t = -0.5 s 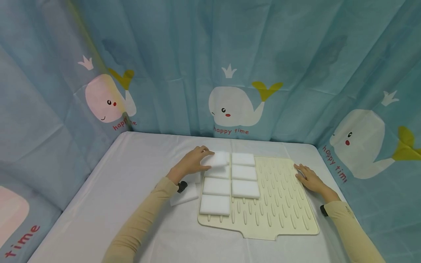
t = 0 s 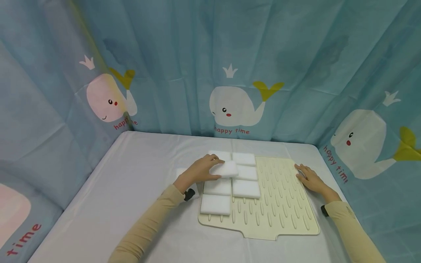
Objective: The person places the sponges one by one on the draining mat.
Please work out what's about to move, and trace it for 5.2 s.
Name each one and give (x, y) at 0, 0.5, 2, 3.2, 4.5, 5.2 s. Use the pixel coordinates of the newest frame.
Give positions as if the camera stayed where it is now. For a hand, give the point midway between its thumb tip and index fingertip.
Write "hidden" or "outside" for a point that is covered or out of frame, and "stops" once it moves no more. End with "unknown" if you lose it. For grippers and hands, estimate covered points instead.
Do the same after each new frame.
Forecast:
white rectangular sponge: (224, 169) (235, 181) (249, 208) stops
left hand: (219, 171) (230, 183) (244, 210) (235, 200) (199, 178) (184, 176)

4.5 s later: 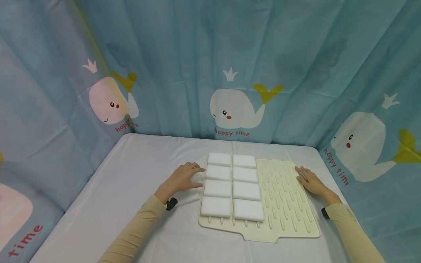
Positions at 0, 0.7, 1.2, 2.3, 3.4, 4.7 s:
white rectangular sponge: (189, 177) (189, 177) (189, 177) (195, 164) (221, 162) (254, 165)
left hand: (199, 179) (185, 178) (181, 179) (187, 166) (214, 164) (248, 167)

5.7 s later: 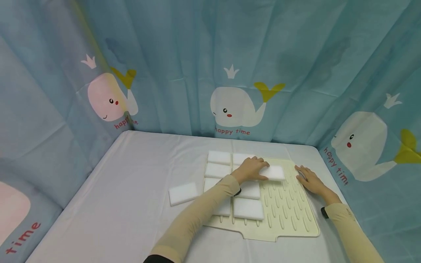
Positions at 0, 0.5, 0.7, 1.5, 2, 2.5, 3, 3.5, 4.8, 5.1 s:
left hand: (266, 174) (270, 178) (270, 180) (271, 177) (267, 172) (259, 170) (253, 172) (243, 175) (211, 178) (205, 182)

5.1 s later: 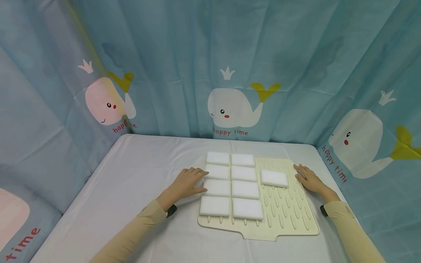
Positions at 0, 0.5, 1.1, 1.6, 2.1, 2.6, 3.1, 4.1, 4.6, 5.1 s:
white rectangular sponge: (181, 194) (181, 194) (181, 194) (184, 194) (183, 186) (188, 179) (201, 177) (239, 179) (256, 184) (271, 190)
left hand: (203, 183) (190, 192) (181, 198) (178, 197) (177, 190) (183, 183) (197, 181) (235, 183) (252, 188) (267, 194)

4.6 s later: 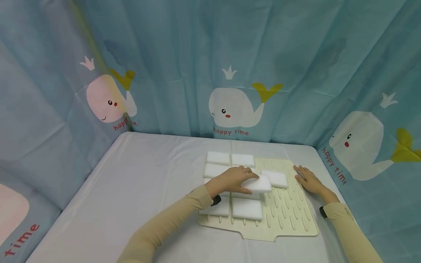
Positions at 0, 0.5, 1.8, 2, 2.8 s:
white rectangular sponge: (257, 184) (271, 191) (279, 198) stops
left hand: (252, 188) (267, 194) (275, 203) (276, 201) (269, 181)

